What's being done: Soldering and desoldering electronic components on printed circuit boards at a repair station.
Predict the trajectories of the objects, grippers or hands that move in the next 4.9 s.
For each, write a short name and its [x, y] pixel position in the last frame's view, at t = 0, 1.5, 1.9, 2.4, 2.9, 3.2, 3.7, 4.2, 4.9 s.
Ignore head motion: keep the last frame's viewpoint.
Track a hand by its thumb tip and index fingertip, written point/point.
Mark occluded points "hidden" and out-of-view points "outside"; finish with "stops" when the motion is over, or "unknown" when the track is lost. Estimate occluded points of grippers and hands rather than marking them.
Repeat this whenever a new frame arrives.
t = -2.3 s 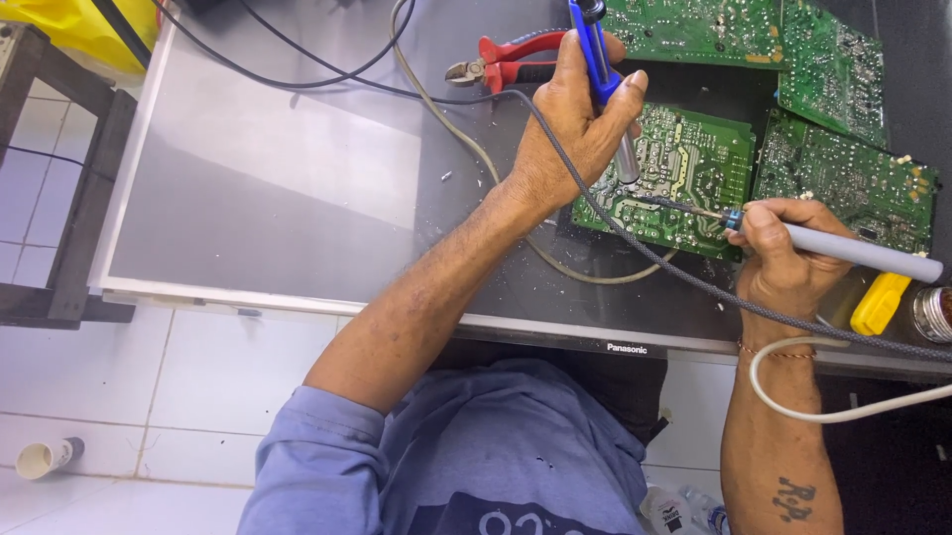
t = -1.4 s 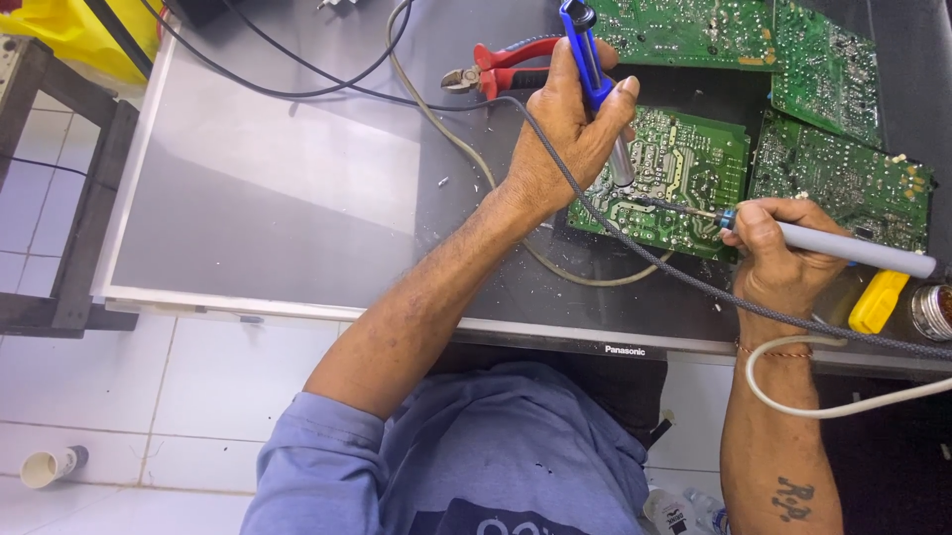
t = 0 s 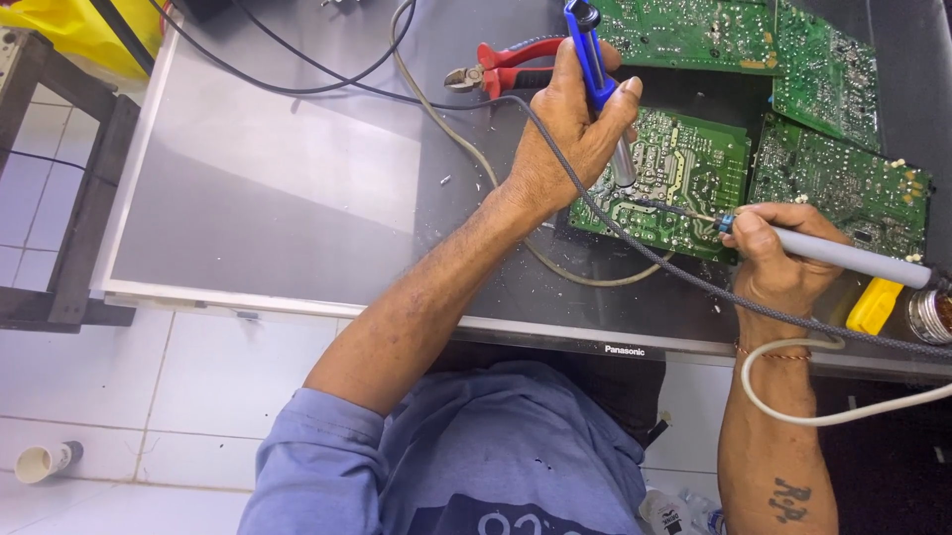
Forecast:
blue and silver desoldering pump: [605, 101] [604, 101] [603, 101] [593, 89] [552, 162] stops
left hand: [633, 84]/[619, 68] [632, 85]/[619, 67] [633, 85]/[619, 67] [619, 66]/[607, 54] [585, 150]/[564, 141] [576, 166]/[567, 180] [585, 155]/[573, 158] [585, 156]/[574, 158] [590, 156]/[581, 154]

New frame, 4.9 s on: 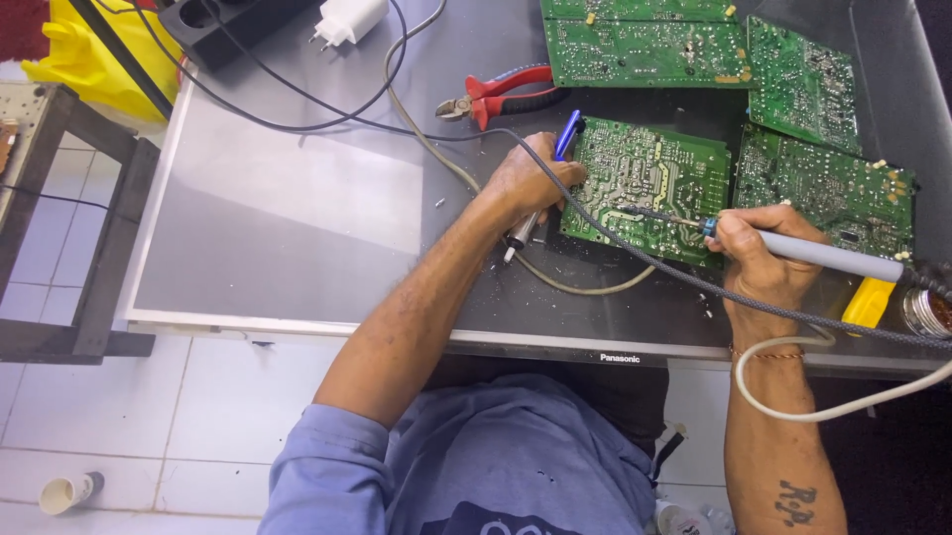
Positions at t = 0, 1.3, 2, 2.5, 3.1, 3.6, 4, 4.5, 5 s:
grey soldering iron: [791, 248] [790, 245] [791, 245] [792, 245] [791, 246] [788, 246] [790, 244] [801, 215] [799, 216]
right hand: [727, 218]/[729, 217] [727, 212]/[729, 215] [728, 211]/[730, 215] [732, 211]/[733, 214] [729, 213]/[731, 215] [724, 214]/[726, 215] [729, 210]/[730, 216] [738, 181]/[741, 207] [739, 184]/[741, 209]

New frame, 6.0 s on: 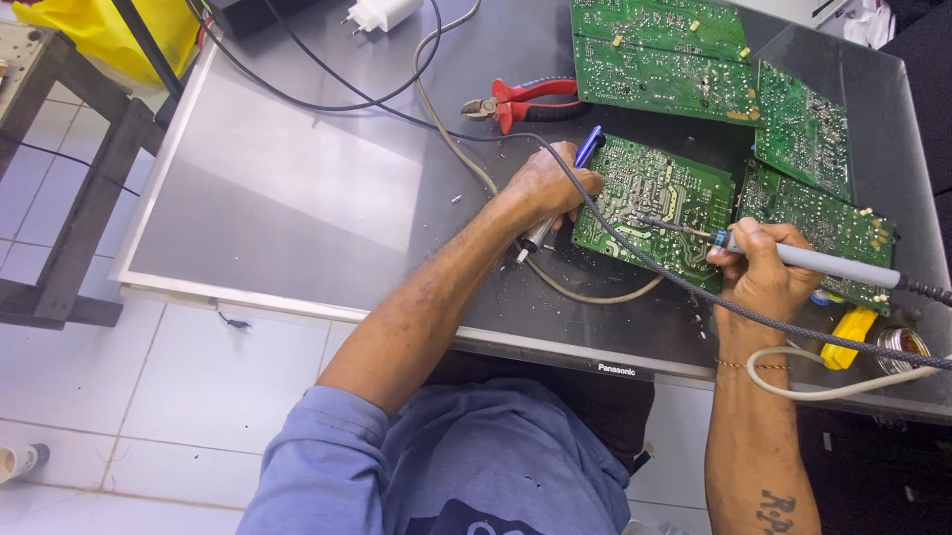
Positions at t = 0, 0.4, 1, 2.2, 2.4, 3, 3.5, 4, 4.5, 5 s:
grey soldering iron: [794, 256] [792, 257] [789, 265] [791, 260] [791, 259] [788, 263] [784, 264] [784, 258] [798, 230] [784, 220]
right hand: [743, 222]/[751, 244] [740, 223]/[743, 243] [743, 227]/[744, 252] [745, 223]/[746, 244] [745, 222]/[746, 243] [740, 225]/[740, 245] [737, 226]/[737, 244] [738, 223]/[741, 240] [741, 198]/[739, 217] [725, 191]/[727, 209]

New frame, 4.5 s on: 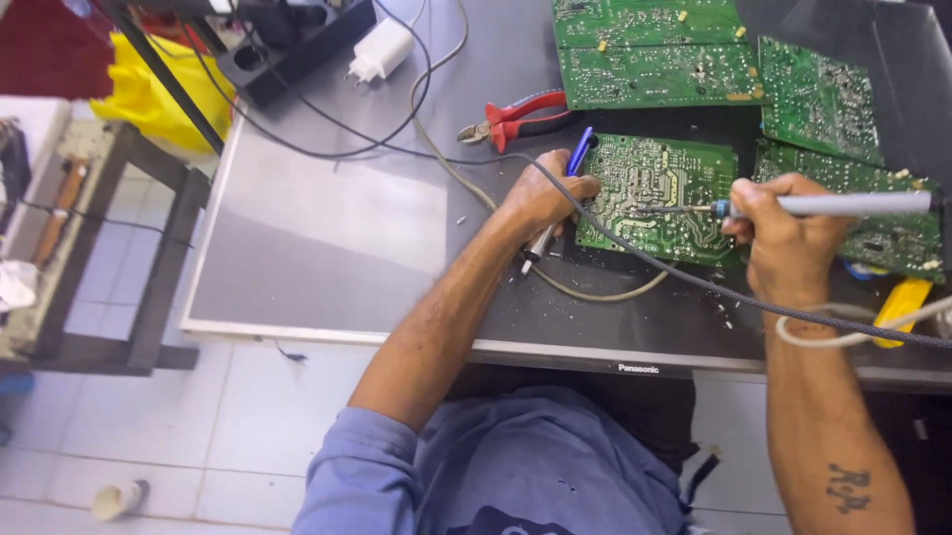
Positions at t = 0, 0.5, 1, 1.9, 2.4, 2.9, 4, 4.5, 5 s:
grey soldering iron: [811, 205] [796, 197] [800, 201] [816, 206] [817, 205] [823, 219] [806, 258] stops
right hand: [744, 181]/[746, 200] [729, 176]/[734, 194] [735, 180]/[735, 194] [753, 186]/[753, 199] [751, 186]/[752, 199] [755, 194]/[754, 208] [741, 224]/[735, 227] [750, 219]/[749, 227] [748, 219]/[746, 227]

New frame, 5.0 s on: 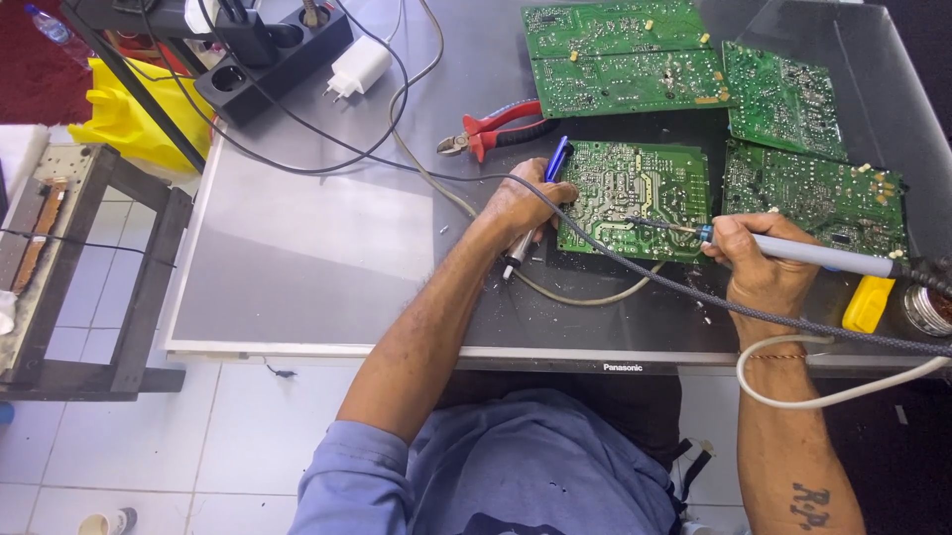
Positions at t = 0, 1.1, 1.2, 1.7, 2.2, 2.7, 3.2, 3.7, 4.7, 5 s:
right hand: [723, 217]/[722, 225] [727, 217]/[728, 230] [727, 218]/[729, 231] [725, 218]/[724, 227] [726, 219]/[728, 230] [729, 217]/[731, 232] [731, 216]/[733, 234] [736, 217]/[740, 232] [737, 211]/[739, 226] [733, 210]/[733, 219]

